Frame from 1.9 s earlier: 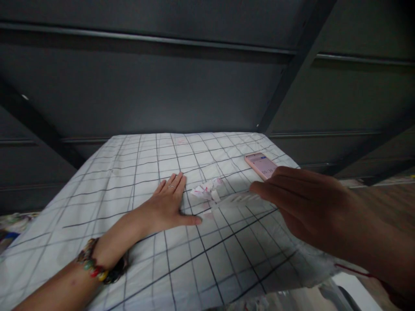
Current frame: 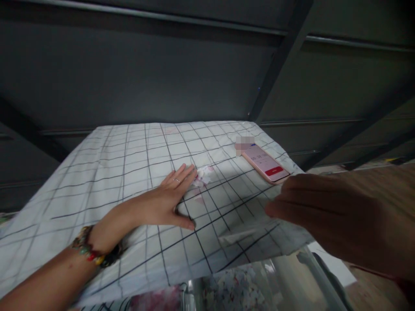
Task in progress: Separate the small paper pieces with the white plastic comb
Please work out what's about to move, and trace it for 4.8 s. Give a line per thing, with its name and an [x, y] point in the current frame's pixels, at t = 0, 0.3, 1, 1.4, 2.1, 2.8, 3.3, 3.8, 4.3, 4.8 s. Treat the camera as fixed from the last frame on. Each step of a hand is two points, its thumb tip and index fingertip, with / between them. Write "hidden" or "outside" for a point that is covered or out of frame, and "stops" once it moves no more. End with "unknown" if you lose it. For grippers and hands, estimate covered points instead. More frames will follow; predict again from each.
white plastic comb: hidden hidden hidden [226, 180] [231, 181] [264, 200] [299, 263] [256, 176] [229, 169] [239, 189]
pile of small white and pink paper pieces: [204, 175] [204, 175] [204, 175] [196, 181] [202, 178] [204, 180] [204, 180] [204, 180] [198, 177] [200, 176]
left hand: [193, 226]/[198, 172] [191, 231]/[198, 173] [197, 247]/[212, 179] [186, 214]/[187, 164] [191, 220]/[194, 168] [203, 240]/[212, 189] [204, 257]/[222, 198] [195, 208]/[190, 162] stops

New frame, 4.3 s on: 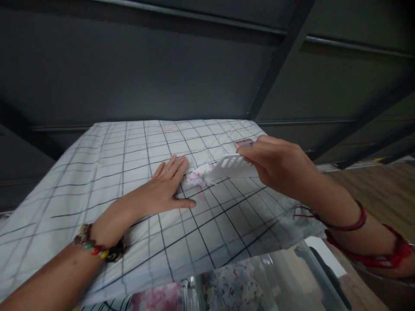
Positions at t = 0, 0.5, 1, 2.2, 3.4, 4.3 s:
white plastic comb: [232, 167] [242, 185] [256, 194] [280, 244] [233, 176] [236, 190]
left hand: [195, 204]/[188, 162] [194, 205]/[190, 162] [193, 204]/[191, 162] [196, 230]/[210, 177] [190, 212]/[189, 165] [189, 212]/[190, 165]
right hand: [259, 156]/[241, 161] [266, 170]/[246, 173] [281, 180]/[261, 185] [321, 226]/[292, 232] [262, 171]/[242, 172] [262, 181]/[246, 184]

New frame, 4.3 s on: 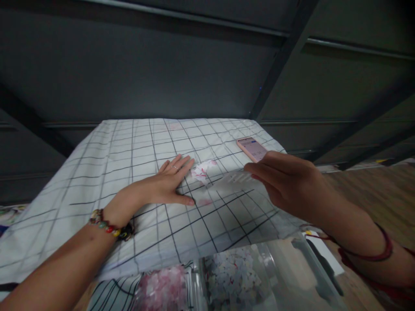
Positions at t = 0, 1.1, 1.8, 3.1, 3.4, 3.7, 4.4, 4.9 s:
white plastic comb: [237, 181] [233, 178] [236, 173] [237, 165] [238, 164] [236, 168] [236, 171] [231, 171]
right hand: [261, 173]/[247, 176] [263, 173]/[246, 176] [262, 166]/[246, 169] [264, 159]/[247, 160] [264, 159]/[247, 160] [262, 162]/[243, 164] [259, 164]/[241, 163] [253, 164]/[240, 168]

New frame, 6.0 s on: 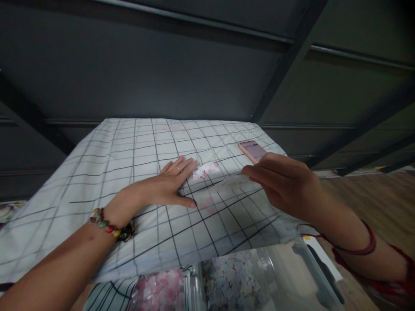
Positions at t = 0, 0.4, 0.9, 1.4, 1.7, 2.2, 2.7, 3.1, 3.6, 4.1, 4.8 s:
white plastic comb: [237, 186] [242, 197] [210, 227] outside [237, 166] [240, 151] [251, 163] [248, 177] [220, 221] [228, 181] [240, 163]
left hand: [195, 207]/[197, 164] [192, 212]/[196, 165] [149, 254]/[154, 189] [117, 279]/[125, 203] [174, 214]/[163, 174] [196, 193]/[188, 156] [197, 193]/[188, 157] [195, 197]/[188, 159] [152, 241]/[151, 183] [162, 224]/[153, 180] [198, 191]/[187, 158]
right hand: [258, 174]/[237, 177] [270, 184]/[248, 186] [241, 229]/[215, 215] [184, 300]/[154, 283] [257, 154]/[242, 155] [260, 143]/[243, 142] [273, 155]/[255, 155] [276, 168]/[254, 166] [257, 221]/[228, 215] [258, 176]/[236, 169] [262, 154]/[245, 153]

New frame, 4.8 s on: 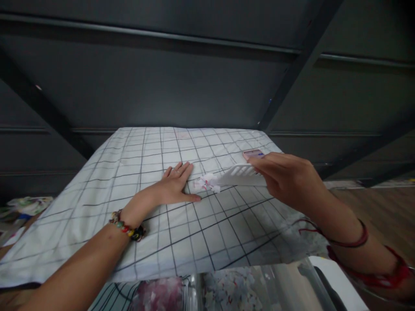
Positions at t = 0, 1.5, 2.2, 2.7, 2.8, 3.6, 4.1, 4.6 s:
white plastic comb: [241, 175] [239, 185] [237, 187] [230, 195] [237, 193] [225, 203] [245, 208] [256, 209]
small clump of white paper pieces: hidden [215, 198] [213, 208] stops
right hand: [263, 168]/[246, 165] [264, 175]/[246, 177] [263, 179]/[244, 179] [260, 190]/[241, 185] [262, 188]/[244, 184] [257, 194]/[238, 188] [276, 203]/[252, 194] [286, 205]/[262, 197]

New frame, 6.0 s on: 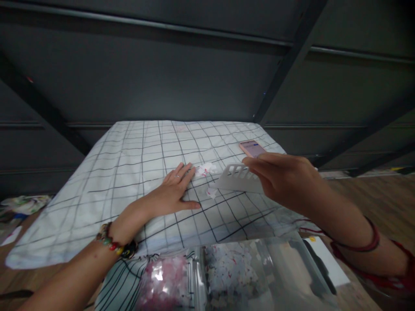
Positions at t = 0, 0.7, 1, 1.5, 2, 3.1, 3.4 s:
white plastic comb: [240, 178] [231, 175] [221, 184] [210, 198] [200, 220] [235, 189] [235, 196]
small clump of white paper pieces: [213, 192] [213, 192] [213, 192] [210, 199] hidden [214, 203] [212, 204]
left hand: [199, 206]/[194, 169] [197, 207]/[191, 169] [194, 209]/[187, 171] [175, 223]/[169, 179] [162, 234]/[156, 186] [205, 216]/[191, 176] [202, 222]/[187, 178]
right hand: [258, 167]/[246, 168] [253, 169]/[235, 169] [245, 175]/[227, 176] [240, 196]/[216, 190] [237, 225]/[209, 214] [257, 180]/[241, 181] [260, 186]/[241, 189]

